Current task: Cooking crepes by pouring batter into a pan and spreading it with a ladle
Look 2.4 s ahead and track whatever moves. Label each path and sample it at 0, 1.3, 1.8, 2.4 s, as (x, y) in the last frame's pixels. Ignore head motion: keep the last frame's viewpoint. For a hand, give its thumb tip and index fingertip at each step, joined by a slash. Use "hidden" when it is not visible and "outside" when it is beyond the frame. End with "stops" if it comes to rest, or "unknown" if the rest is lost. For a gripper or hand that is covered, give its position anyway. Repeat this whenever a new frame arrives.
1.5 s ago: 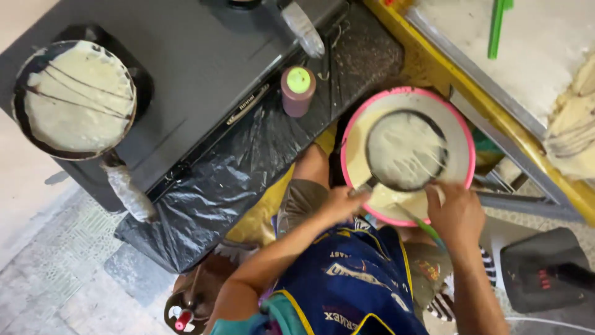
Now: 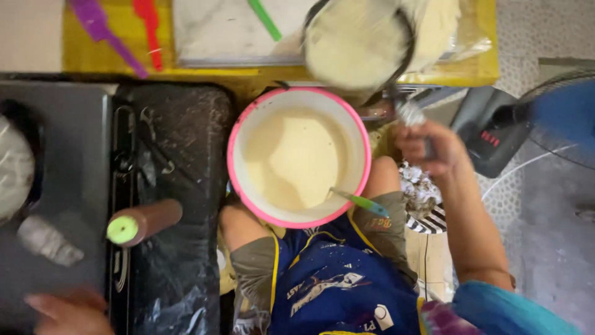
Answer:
black crepe pan with wrapped handle: (359, 42) (81, 220) (128, 260) (205, 190)
brown squeeze bottle with green cap: (144, 222) hidden (151, 180) (291, 145)
left hand: (72, 258)/(84, 243) (237, 281)/(215, 263) outside (248, 290)/(253, 302)
right hand: (414, 128)/(400, 132) (223, 269)/(233, 280) (153, 198)/(161, 175) (285, 156)/(301, 118)

